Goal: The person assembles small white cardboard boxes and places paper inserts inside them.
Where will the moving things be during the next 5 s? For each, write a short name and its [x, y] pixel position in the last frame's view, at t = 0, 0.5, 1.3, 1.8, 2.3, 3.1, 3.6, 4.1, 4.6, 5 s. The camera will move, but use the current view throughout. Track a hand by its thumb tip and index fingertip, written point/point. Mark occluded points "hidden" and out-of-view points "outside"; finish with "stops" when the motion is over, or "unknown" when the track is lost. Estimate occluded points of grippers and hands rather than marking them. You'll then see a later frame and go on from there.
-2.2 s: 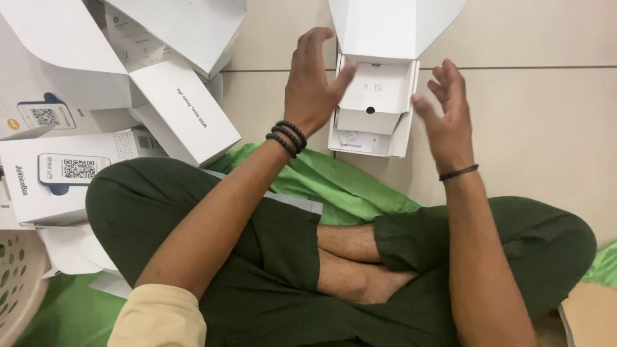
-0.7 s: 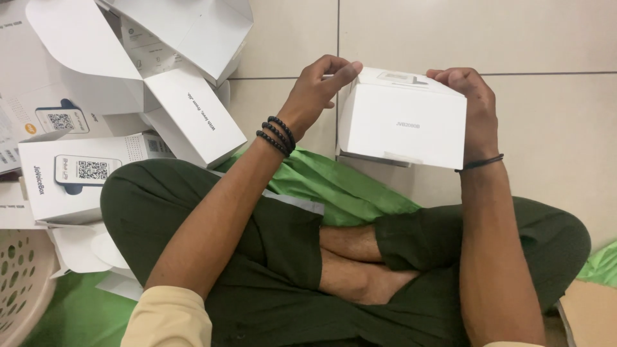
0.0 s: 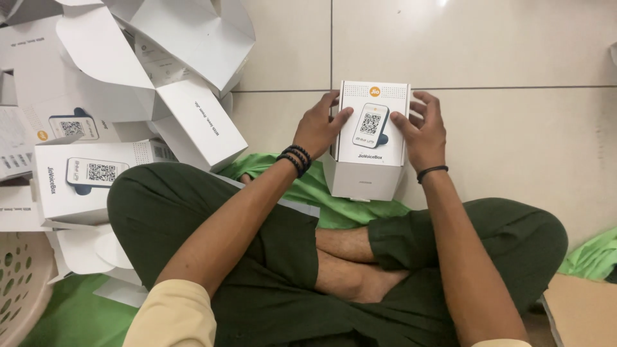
white JioVoiceBox cardboard box: [371, 135] [368, 128] [390, 82] [389, 84] [388, 87] [386, 91] [374, 102] [374, 88] [367, 60] hidden
left hand: [351, 111]/[337, 92] [356, 127]/[336, 99] [337, 78]/[346, 63] [343, 78]/[345, 72] [350, 95]/[344, 67] [355, 104]/[351, 63] [349, 100]/[335, 64] [336, 118]/[344, 100] [329, 96]/[333, 86] [329, 98]/[332, 90]
right hand: [392, 115]/[417, 92] [376, 136]/[402, 103] [457, 97]/[432, 72] [458, 95]/[431, 82] [454, 96]/[434, 82] [414, 115]/[425, 79] [397, 103]/[422, 74] [390, 126]/[393, 115] [344, 117]/[356, 98] [348, 67]/[361, 20]

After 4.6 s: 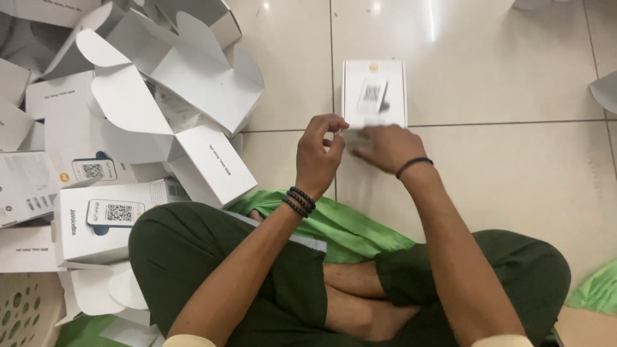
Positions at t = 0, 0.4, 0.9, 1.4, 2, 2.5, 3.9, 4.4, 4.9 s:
white JioVoiceBox cardboard box: hidden outside outside outside outside [401, 74] [398, 118] stops
left hand: [340, 134]/[344, 125] [339, 136]/[342, 128] [385, 144]/[389, 137] [510, 58]/[510, 43] outside [376, 7]/outside outside outside outside
right hand: [354, 151]/[364, 133] [356, 104]/[367, 62] [469, 130]/[500, 103] [530, 111]/[530, 106] [566, 108]/[564, 104] [448, 119]/[459, 99] outside outside outside

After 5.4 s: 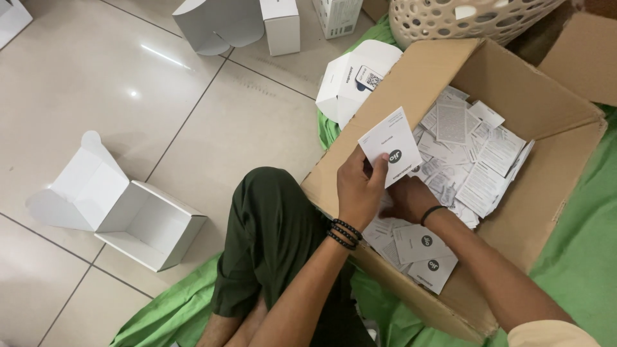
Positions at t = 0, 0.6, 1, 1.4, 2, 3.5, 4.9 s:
printed paper leaflets: [390, 147] [423, 168] [406, 152] [316, 155] [119, 253] hidden hidden
left hand: [384, 155]/[380, 152] [388, 159]/[389, 160] [387, 158]/[395, 161] [312, 157]/[314, 147] [144, 246]/[143, 234] outside outside
right hand: [384, 215]/[393, 190] [425, 189]/[442, 184] [412, 178]/[408, 172] [379, 196]/[381, 183] unknown

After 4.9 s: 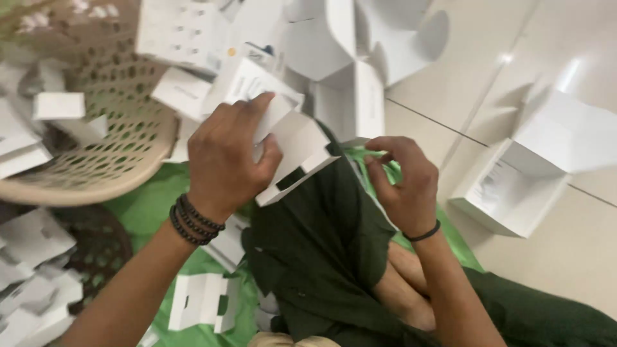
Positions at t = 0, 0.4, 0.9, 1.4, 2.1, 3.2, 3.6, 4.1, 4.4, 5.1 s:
white JioVoiceBox cardboard box: [525, 173] [518, 166] [535, 166] [541, 159] [593, 159] stops
slotted white cardboard insert: [294, 154] [555, 164] [535, 185] [522, 178] [497, 193] [497, 193] hidden hidden hidden hidden
folded white cardboard tray insert: [67, 116] [67, 116] [67, 116] [67, 116] [67, 116] [167, 48] [524, 94] [582, 185] [548, 181] [526, 180]
left hand: [267, 138]/[266, 97] [523, 147]/[546, 129] [518, 165]/[532, 159] [494, 155]/[506, 149] [169, 73]/[165, 81] [213, 86]/[144, 68] [472, 143]/[484, 122] [507, 182]/[525, 123] [494, 186]/[511, 139] [471, 181]/[502, 141]
right hand: [364, 162]/[367, 149] [469, 211]/[475, 200] [475, 213]/[470, 207] [474, 211]/[474, 204] [235, 134]/[230, 125] [273, 122]/[278, 93] [485, 153]/[582, 103] [575, 223]/outside [539, 221]/[577, 176] [515, 219]/[559, 178]

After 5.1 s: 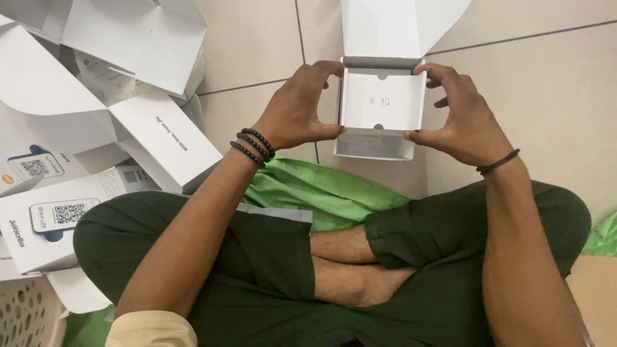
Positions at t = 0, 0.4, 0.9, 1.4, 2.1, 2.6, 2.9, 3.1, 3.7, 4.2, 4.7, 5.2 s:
white JioVoiceBox cardboard box: [382, 87] [382, 87] [380, 83] [381, 93] [393, 113] [395, 111] [387, 127] [380, 121] [390, 66] [391, 66] [395, 65] [389, 64]
left hand: [341, 130]/[340, 70] [344, 127]/[341, 72] [344, 112]/[346, 79] [335, 49]/[327, 36] [329, 49]/[352, 67] [337, 52]/[355, 65] [352, 86]/[346, 66] [353, 102]/[334, 70] [329, 60]/[343, 55] [336, 57]/[342, 32] [332, 59]/[345, 30] [341, 68]/[336, 29]
right hand: [406, 140]/[419, 70] [404, 135]/[426, 64] [405, 131]/[423, 66] [474, 32]/[451, 28] [476, 69]/[446, 78] [473, 70]/[443, 67] [465, 74]/[438, 78] [416, 107]/[430, 75] [476, 71]/[447, 54] [480, 79]/[445, 38] [476, 77]/[453, 37] [443, 79]/[444, 38]

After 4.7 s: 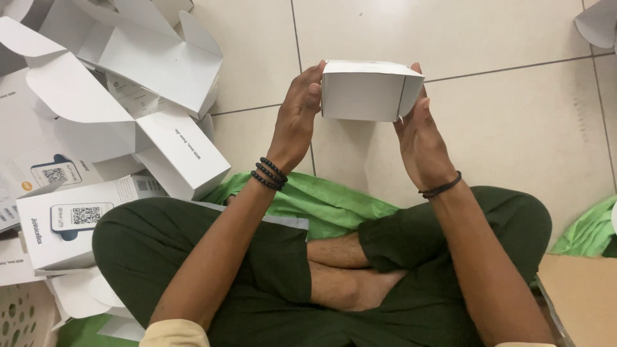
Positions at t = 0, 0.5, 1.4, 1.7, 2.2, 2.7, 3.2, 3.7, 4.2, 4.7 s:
white JioVoiceBox cardboard box: [368, 92] [363, 91] [351, 89] [315, 3] hidden hidden hidden hidden hidden hidden
white JioVoiceBox cardboard box: [598, 25] [598, 25] [598, 25] [598, 25] [598, 25] outside [598, 36] [359, 92] [342, 105] [342, 105]
left hand: [314, 87]/[324, 63] [322, 94]/[317, 63] [302, 106]/[304, 84] [301, 97]/[304, 83] [321, 109]/[324, 98] [453, 134]/[458, 123] [442, 129]/[443, 120] [337, 121]/[321, 108] [339, 141]/[324, 110] [613, 312]/outside
right hand: [432, 98]/[414, 68] [408, 101]/[407, 69] [368, 136]/[376, 120] [331, 104]/[345, 53] [391, 93]/[410, 44] [600, 91]/outside [610, 49]/outside [397, 127]/[389, 113] [415, 169]/[424, 134] outside

